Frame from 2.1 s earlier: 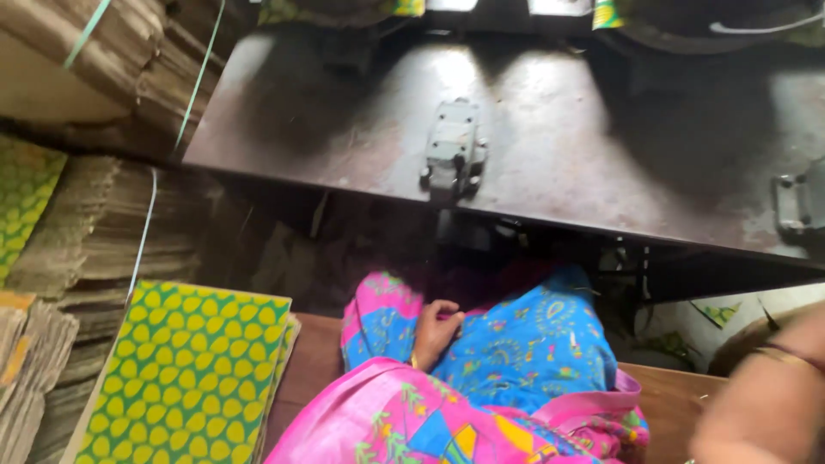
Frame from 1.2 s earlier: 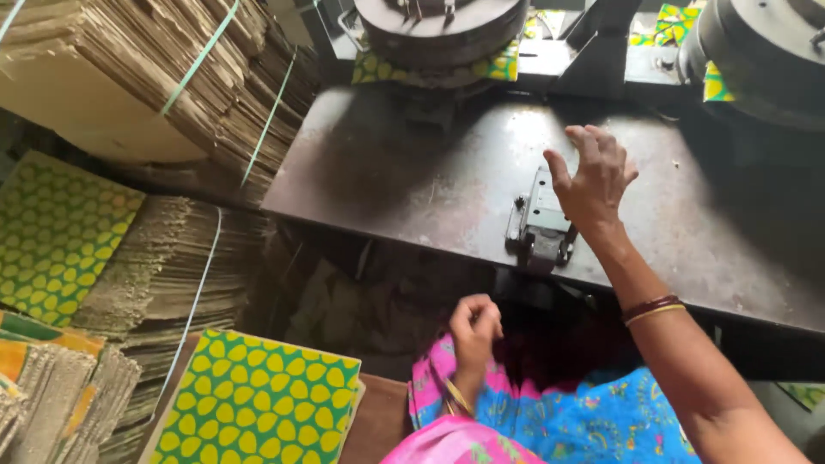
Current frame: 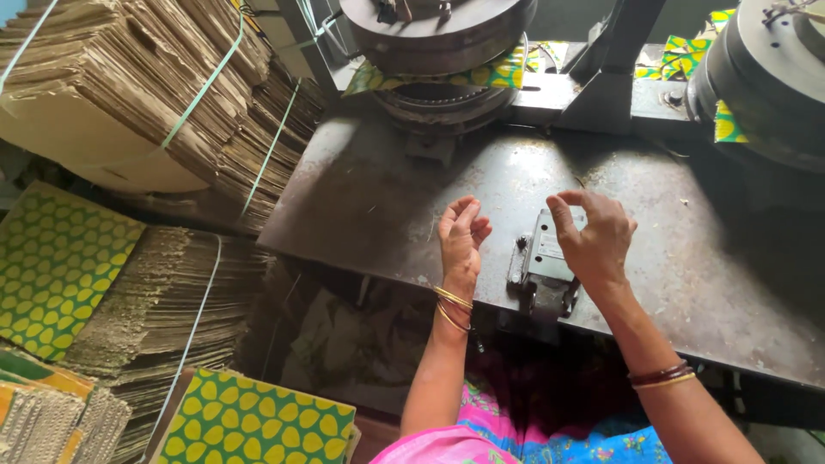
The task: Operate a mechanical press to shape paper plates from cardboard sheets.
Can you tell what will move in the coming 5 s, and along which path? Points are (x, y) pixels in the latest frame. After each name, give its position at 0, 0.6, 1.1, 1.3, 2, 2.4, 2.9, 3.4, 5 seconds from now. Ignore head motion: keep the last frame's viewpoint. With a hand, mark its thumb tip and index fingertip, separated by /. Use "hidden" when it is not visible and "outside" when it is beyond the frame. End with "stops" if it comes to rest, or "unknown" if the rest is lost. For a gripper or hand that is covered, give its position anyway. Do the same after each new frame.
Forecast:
green and yellow paper plate: (438, 77) (438, 77) (430, 77) (425, 80) (522, 358) outside outside outside hidden
patterned paper trim strip: hidden hidden hidden hidden (321, 342) (515, 363) (737, 317) outside hidden
black press control lever: (572, 284) (576, 266) (579, 250) (581, 241) stops
left hand: (474, 203)/(469, 200) (431, 247)/(427, 245) (440, 247)/(435, 245) (436, 245)/(432, 245) (397, 375)/(395, 349) (606, 409)/(591, 365) (794, 347)/(817, 371) outside (442, 413)/(442, 409)
right hand: (550, 200)/(559, 202) (491, 248)/(507, 213) (429, 125)/(437, 94) (426, 123)/(425, 109) (701, 419)/(699, 362) outside outside outside unknown

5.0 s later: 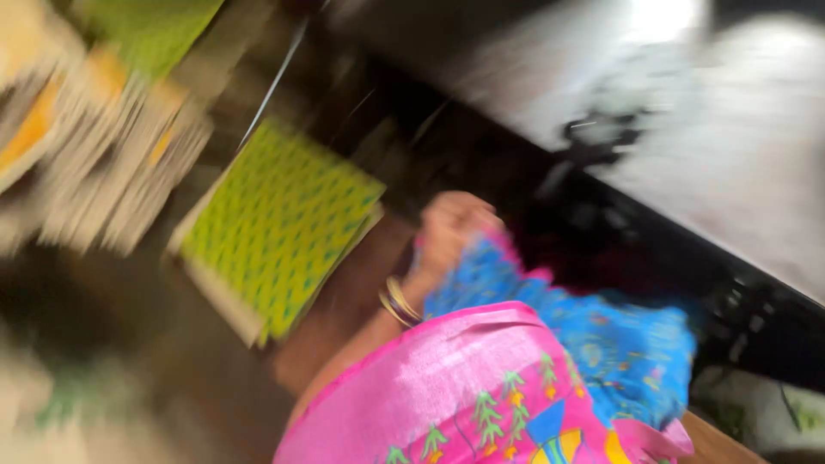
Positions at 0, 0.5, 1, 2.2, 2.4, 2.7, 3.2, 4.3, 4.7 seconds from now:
green and yellow patterned sheet: (281, 226) (297, 180) (331, 90) outside outside outside outside outside outside
left hand: (481, 217)/(482, 214) (305, 290)/(295, 295) (261, 196)/(248, 183) outside outside outside outside outside outside

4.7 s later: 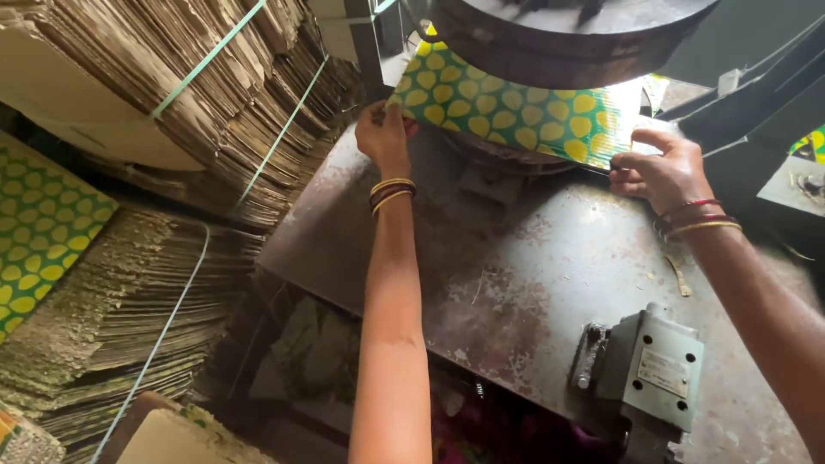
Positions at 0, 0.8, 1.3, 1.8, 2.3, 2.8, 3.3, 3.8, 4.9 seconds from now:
green and yellow patterned sheet: (513, 106) (504, 119) (504, 119) (525, 114) (554, 114) (569, 124) (567, 161) stops
left hand: (394, 102)/(388, 100) (374, 346)/(376, 346) outside (600, 169)/(600, 189) (618, 164)/(622, 177) (627, 187)/(626, 206) outside outside outside
right hand: (619, 157)/(628, 134) outside/(735, 418) outside outside/(672, 452) outside/(684, 447) outside/(683, 448) (767, 443)/(768, 421) outside outside

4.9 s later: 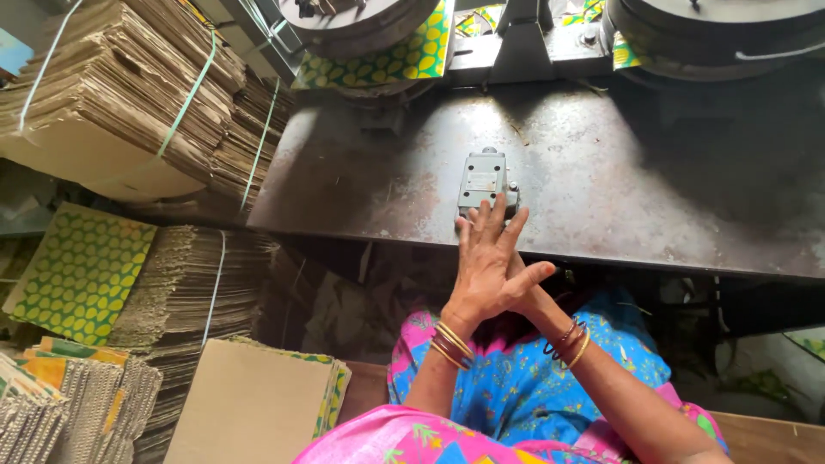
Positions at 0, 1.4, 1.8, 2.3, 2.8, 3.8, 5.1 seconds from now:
black press control lever: (485, 229) (485, 228) (486, 223) (468, 221) (461, 191) (465, 211) (465, 211)
left hand: (551, 271)/(523, 210) (543, 290)/(504, 216) (539, 290)/(502, 213) (531, 283)/(504, 225) (577, 230)/(547, 203) (684, 139)/(680, 138) (704, 76)/(711, 79)
right hand: (469, 268)/(476, 216) (559, 334)/(553, 315) (568, 333)/(563, 316) (599, 336)/(596, 315) outside outside outside

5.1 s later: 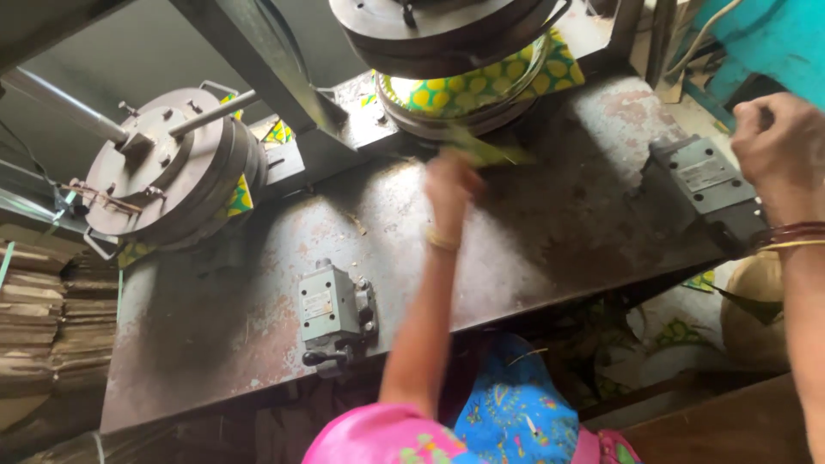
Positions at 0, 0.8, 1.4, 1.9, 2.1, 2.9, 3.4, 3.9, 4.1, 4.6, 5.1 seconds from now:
green and yellow paper plate: (467, 82) (489, 76) (508, 383) outside outside hidden hidden hidden hidden hidden hidden
green and yellow patterned sheet: outside outside outside outside outside outside outside outside outside outside (465, 135)
black press control lever: (766, 129) (764, 135) (786, 215) hidden hidden hidden hidden hidden hidden hidden hidden
left hand: (461, 162)/(467, 163) (535, 92)/(537, 83) (442, 455)/(457, 450) outside outside outside outside outside outside outside (394, 353)/(373, 327)
right hand: (750, 117)/(749, 121) (753, 126)/(748, 125) (770, 199)/(792, 189) outside outside outside outside outside outside (330, 439)/(314, 417) (501, 171)/(504, 161)

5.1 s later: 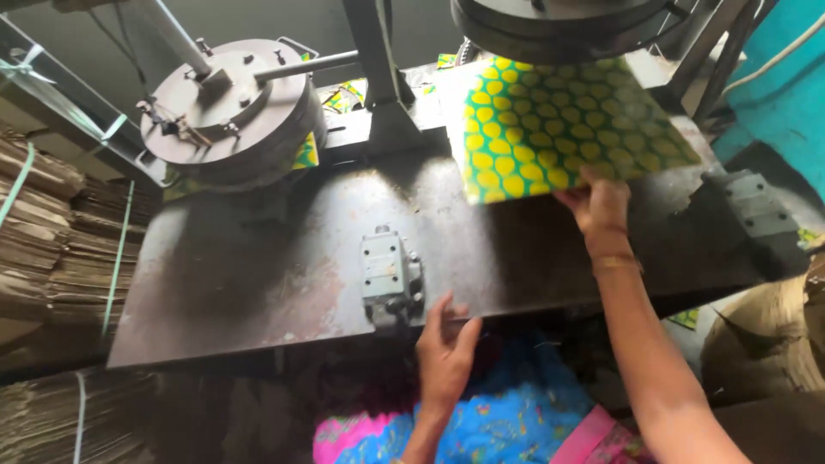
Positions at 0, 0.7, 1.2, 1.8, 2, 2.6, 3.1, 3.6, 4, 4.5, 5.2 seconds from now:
green and yellow patterned sheet: (567, 126) (548, 85) (550, 90) (547, 79) (554, 76) (561, 81) (565, 75) (565, 75) (583, 78) stops
left hand: (475, 323)/(453, 297) (456, 379)/(450, 370) (458, 380)/(452, 371) (457, 376)/(452, 369) (460, 380)/(454, 372) (460, 383)/(455, 376) (462, 383)/(456, 375) (484, 203)/(488, 205) (498, 109)/(500, 119) (489, 114)/(493, 120) (492, 110)/(493, 118)
right hand: (584, 168)/(586, 158) (554, 99)/(560, 114) (559, 98)/(562, 115) (589, 94)/(602, 90) (562, 113)/(560, 91) (563, 111)/(554, 101) (571, 105)/(582, 80) (757, 69)/(764, 57) (684, 84)/(678, 78) (677, 74)/(675, 70) (676, 70)/(675, 66)

